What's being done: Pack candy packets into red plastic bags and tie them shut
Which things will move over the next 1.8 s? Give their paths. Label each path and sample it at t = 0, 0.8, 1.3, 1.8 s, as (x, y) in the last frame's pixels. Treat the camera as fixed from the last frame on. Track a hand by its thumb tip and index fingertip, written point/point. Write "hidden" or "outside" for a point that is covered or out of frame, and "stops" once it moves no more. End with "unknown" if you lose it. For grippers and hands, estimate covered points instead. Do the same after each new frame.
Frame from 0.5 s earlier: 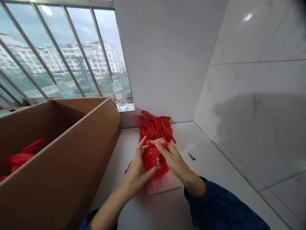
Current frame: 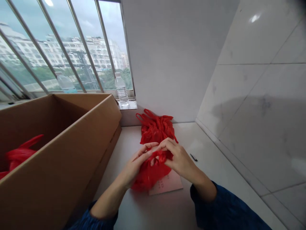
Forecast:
knotted red plastic bag: (151, 171) (148, 165) (150, 171) (150, 170)
left hand: (153, 152)/(157, 145) (137, 142)/(135, 138) (147, 164)/(145, 151) (149, 163)/(147, 153)
right hand: (159, 157)/(158, 154) (170, 169)/(172, 168) (150, 170)/(149, 151) (150, 167)/(149, 154)

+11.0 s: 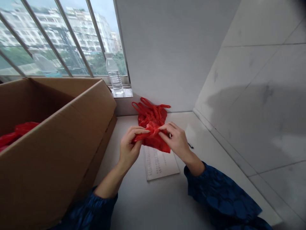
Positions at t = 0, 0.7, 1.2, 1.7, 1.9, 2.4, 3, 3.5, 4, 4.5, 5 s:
red plastic bag of candy: (154, 138) (151, 144) (147, 152) (151, 147) (152, 146) (152, 144) (152, 147) (154, 143) (152, 143) (158, 153) (160, 155)
left hand: (140, 138)/(149, 133) (146, 136)/(150, 134) (152, 148)/(155, 142) (147, 140)/(150, 138) (144, 137)/(147, 137) (142, 136)/(146, 133) (145, 138)/(147, 138) (145, 136)/(144, 135) (134, 143)/(134, 151) (133, 148)/(129, 161) (137, 158)/(134, 168)
right hand: (161, 131)/(159, 130) (161, 138)/(159, 139) (160, 143)/(157, 142) (161, 140)/(157, 140) (165, 138)/(162, 139) (166, 146)/(167, 143) (164, 139)/(164, 139) (167, 133)/(169, 136) (161, 147)/(156, 142) (170, 165)/(163, 143) (159, 148)/(153, 147)

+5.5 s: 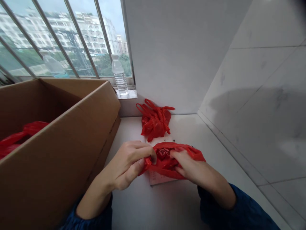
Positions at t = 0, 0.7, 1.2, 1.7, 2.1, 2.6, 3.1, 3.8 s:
left hand: (149, 160)/(151, 170) (156, 144)/(154, 145) (156, 146)/(152, 153) stops

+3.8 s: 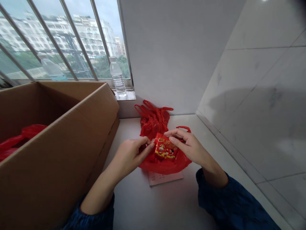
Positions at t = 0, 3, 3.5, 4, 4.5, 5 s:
red plastic bag of candy: (164, 162) (162, 166) (159, 165) (164, 171) (165, 169) (165, 168)
red candy packet with black emblem: hidden hidden hidden (162, 150) (163, 148) (164, 160)
left hand: (154, 145)/(149, 152) (148, 164)/(134, 180) (141, 153)/(130, 172) (162, 159)/(153, 161) (164, 157)/(157, 160) (161, 150)/(156, 155)
right hand: (170, 138)/(165, 136) (146, 162)/(147, 156) (166, 161)/(160, 156) (168, 153)/(162, 138) (168, 138)/(171, 148) (163, 146)/(163, 150)

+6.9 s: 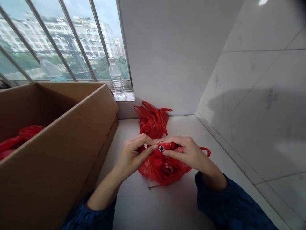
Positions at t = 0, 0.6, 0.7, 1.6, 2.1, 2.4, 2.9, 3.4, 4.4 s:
red candy packet with black emblem: (163, 147) (161, 141) (161, 141) (170, 144) hidden hidden hidden hidden hidden
left hand: (156, 146)/(155, 151) (151, 146)/(152, 144) (150, 146)/(153, 145) (149, 141)/(147, 146) (152, 159)/(155, 165) (153, 159)/(155, 165) (157, 152)/(150, 155) (158, 152)/(151, 161) (155, 142)/(152, 150)
right hand: (164, 153)/(159, 146) (172, 142)/(168, 141) (172, 142)/(168, 140) (175, 148)/(170, 144) (163, 152)/(163, 156) (162, 154)/(164, 155) (164, 146)/(164, 143) (168, 137)/(171, 149) (164, 146)/(159, 146)

